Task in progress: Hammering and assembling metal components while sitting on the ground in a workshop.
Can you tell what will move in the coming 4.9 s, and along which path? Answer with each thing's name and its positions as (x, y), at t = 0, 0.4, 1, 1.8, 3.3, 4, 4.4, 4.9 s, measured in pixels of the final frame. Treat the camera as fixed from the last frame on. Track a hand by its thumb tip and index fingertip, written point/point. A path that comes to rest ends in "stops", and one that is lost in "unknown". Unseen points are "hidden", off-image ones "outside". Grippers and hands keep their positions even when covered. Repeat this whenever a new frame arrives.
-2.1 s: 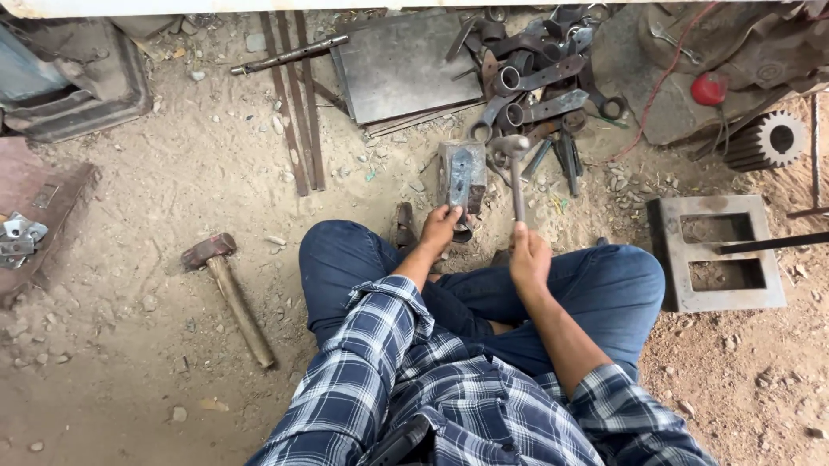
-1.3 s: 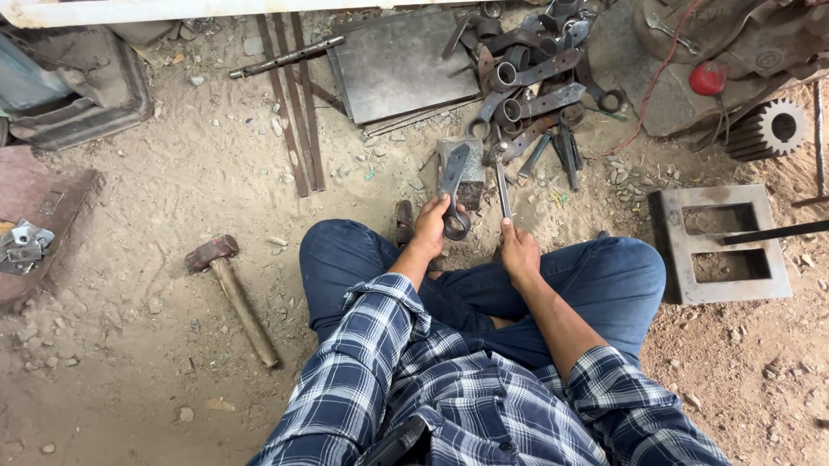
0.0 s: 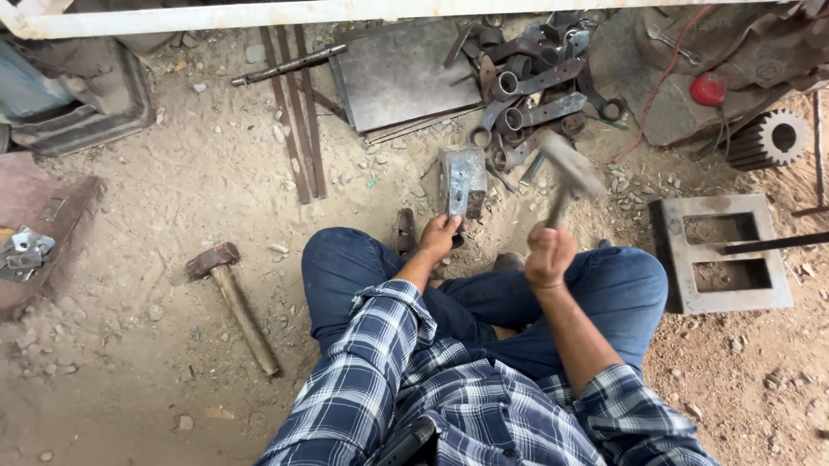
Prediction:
ball-peen hammer: (562, 194) (488, 194) (500, 194) (500, 191) (485, 197) (537, 167) (522, 181) (606, 199)
left hand: (459, 216)/(464, 226) (460, 215)/(466, 223) (434, 199)/(455, 201) (458, 210)/(464, 217) (446, 195)/(463, 199) (460, 210)/(464, 216) (469, 216)/(470, 225) (467, 218)/(464, 229)
right hand: (542, 221)/(530, 235) (504, 229)/(508, 241) (511, 231)/(517, 248) (511, 230)/(507, 239) (503, 231)/(505, 251) (536, 219)/(525, 240) (535, 227)/(523, 247) (572, 218)/(553, 216)

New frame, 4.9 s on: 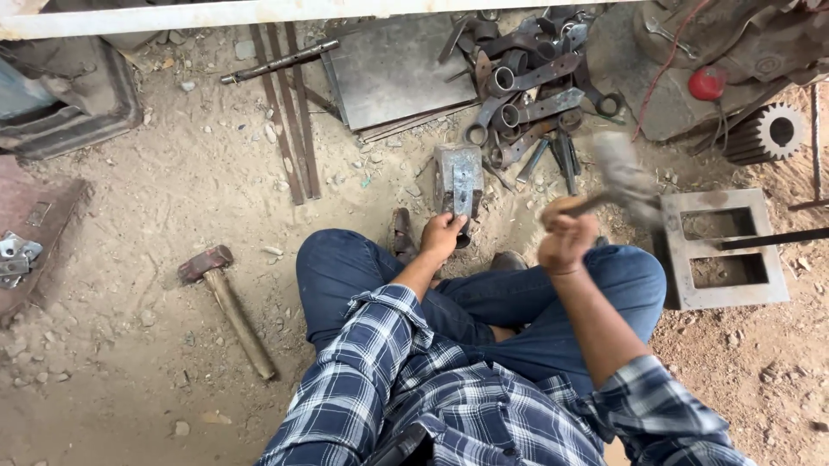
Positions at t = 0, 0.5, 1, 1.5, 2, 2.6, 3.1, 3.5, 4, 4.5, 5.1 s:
ball-peen hammer: (605, 197) (629, 191) (540, 165) (491, 191) (488, 194) (576, 153) (527, 153) (509, 164) (504, 166) (485, 180) (493, 159)
bent metal bracket with ring end: (462, 199) (460, 198) (453, 195) (452, 203) (445, 202) (455, 197) stops
left hand: (465, 216)/(462, 227) (465, 214)/(460, 220) (455, 208)/(456, 217) (439, 198)/(457, 199) (440, 204)/(448, 216) (454, 210)/(455, 224) (458, 216)/(456, 224) (459, 216)/(457, 219) (459, 217)/(457, 224) (457, 214)/(457, 218) (455, 211)/(452, 214)
right hand: (570, 215)/(551, 214) (583, 222)/(565, 222) (529, 217)/(537, 220) (505, 226)/(516, 237) (502, 231)/(503, 231) (553, 205)/(533, 220) (525, 205)/(514, 224) (514, 213)/(506, 238) (509, 210)/(505, 233) (505, 209)/(507, 229) (506, 205)/(512, 225)

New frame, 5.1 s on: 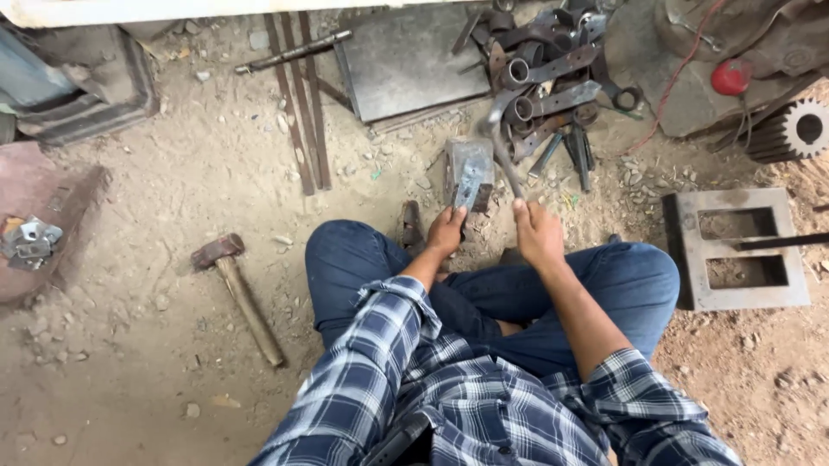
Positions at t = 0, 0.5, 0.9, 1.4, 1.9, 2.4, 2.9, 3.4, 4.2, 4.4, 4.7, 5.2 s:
ball-peen hammer: (503, 155) (509, 149) (513, 182) (496, 195) (504, 187) (510, 180) (510, 182) (508, 182) (505, 180) (506, 183) (505, 182) (580, 193)
bent metal bracket with ring end: (465, 193) (464, 196) (464, 193) (445, 196) (443, 196) (453, 197) (452, 188) (456, 186) (453, 183) stops
left hand: (463, 207)/(460, 210) (463, 208)/(461, 215) (461, 207)/(460, 213) (424, 186)/(447, 200) (424, 182)/(444, 204) (456, 190)/(461, 189) (451, 187)/(454, 201) (461, 188)/(454, 184) (470, 209)/(454, 183) (472, 213)/(454, 183) (475, 226)/(441, 178) (470, 225)/(432, 184)
right hand: (514, 202)/(519, 222) (518, 199)/(518, 222) (521, 223)/(522, 240) (508, 226)/(512, 245) (517, 220)/(513, 242) (516, 218)/(512, 239) (512, 220)/(512, 243) (510, 221)/(514, 242) (509, 220)/(510, 242) (509, 221)/(510, 241) (511, 220)/(513, 240) (565, 216)/(549, 226)

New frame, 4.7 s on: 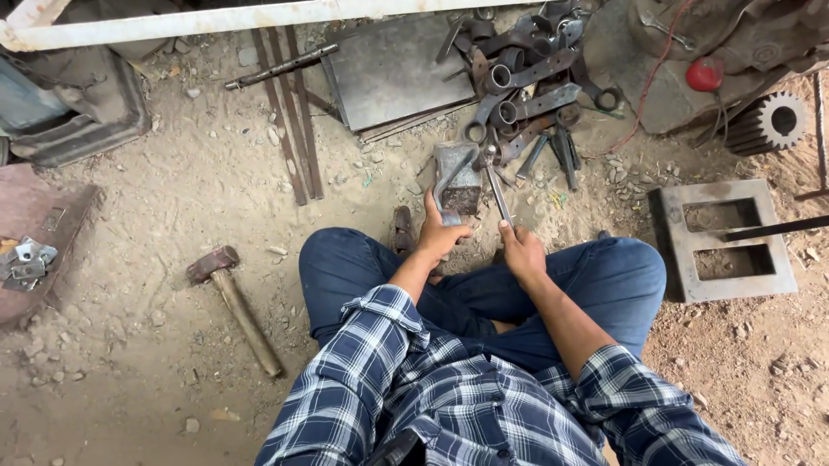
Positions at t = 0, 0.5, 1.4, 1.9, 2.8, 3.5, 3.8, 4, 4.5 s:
ball-peen hammer: (495, 186) (568, 196) (488, 186) (530, 159) (498, 191) (497, 161) (470, 193) (498, 160) (489, 187)
right hand: (503, 224)/(505, 244) (554, 219)/(539, 229) (496, 214)/(503, 226) (516, 193)/(508, 209) (499, 226)/(499, 242) (502, 200)/(504, 210) (493, 224)/(493, 234) (511, 206)/(505, 221) (501, 221)/(497, 238)

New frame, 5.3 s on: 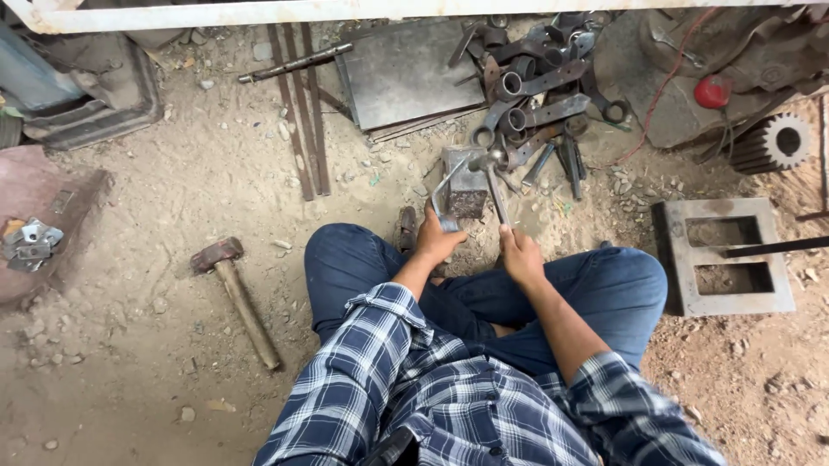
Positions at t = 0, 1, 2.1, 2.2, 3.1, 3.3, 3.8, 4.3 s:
ball-peen hammer: (495, 190) (498, 189) (602, 169) (563, 166) (499, 189) (499, 188) (496, 188) (591, 162)
bent metal bracket with ring end: (438, 192) (460, 189) (460, 188) (460, 188) (455, 192) (456, 192) (452, 178) (450, 184)
left hand: (462, 233)/(426, 195) (445, 195)/(466, 210) (463, 209)/(440, 197) (462, 211)/(441, 199) (433, 188)/(432, 199) (436, 189)/(436, 195) (454, 203)/(428, 191) (453, 210)/(429, 192)
right hand: (505, 225)/(503, 248) (502, 223)/(505, 243) (573, 200)/(550, 209) (546, 197)/(530, 216) (513, 220)/(512, 239) (512, 219)/(511, 238) (504, 220)/(503, 243) (564, 189)/(542, 195)

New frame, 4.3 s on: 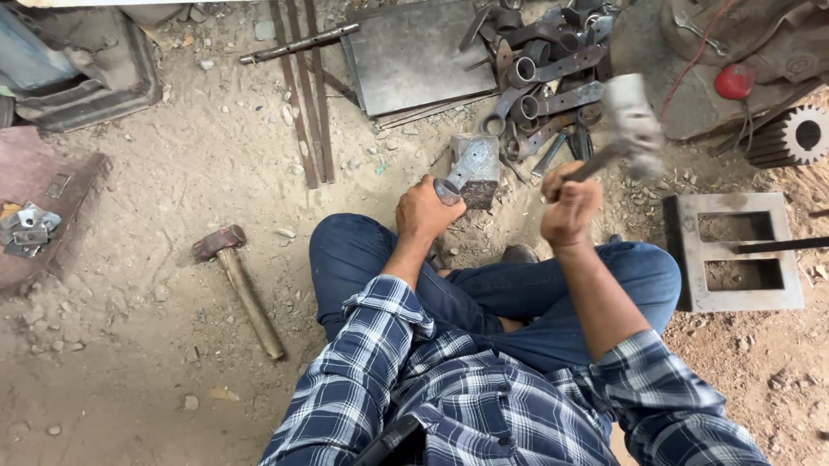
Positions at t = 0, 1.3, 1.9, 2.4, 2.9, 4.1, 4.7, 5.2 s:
ball-peen hammer: (607, 155) (528, 171) (512, 176) (514, 176) (497, 185) (495, 178) (500, 169) (495, 176)
left hand: (461, 201)/(437, 183) (441, 180)/(439, 190) (465, 201)/(437, 186) (464, 201)/(436, 185) (436, 177)/(439, 188) (444, 181)/(444, 185) stops
right hand: (578, 183)/(554, 189) (527, 213)/(517, 233) (517, 216)/(508, 238) (508, 210)/(506, 233) (500, 216)/(498, 237) (497, 213)/(495, 233) (507, 214)/(503, 235) (506, 217)/(507, 240)

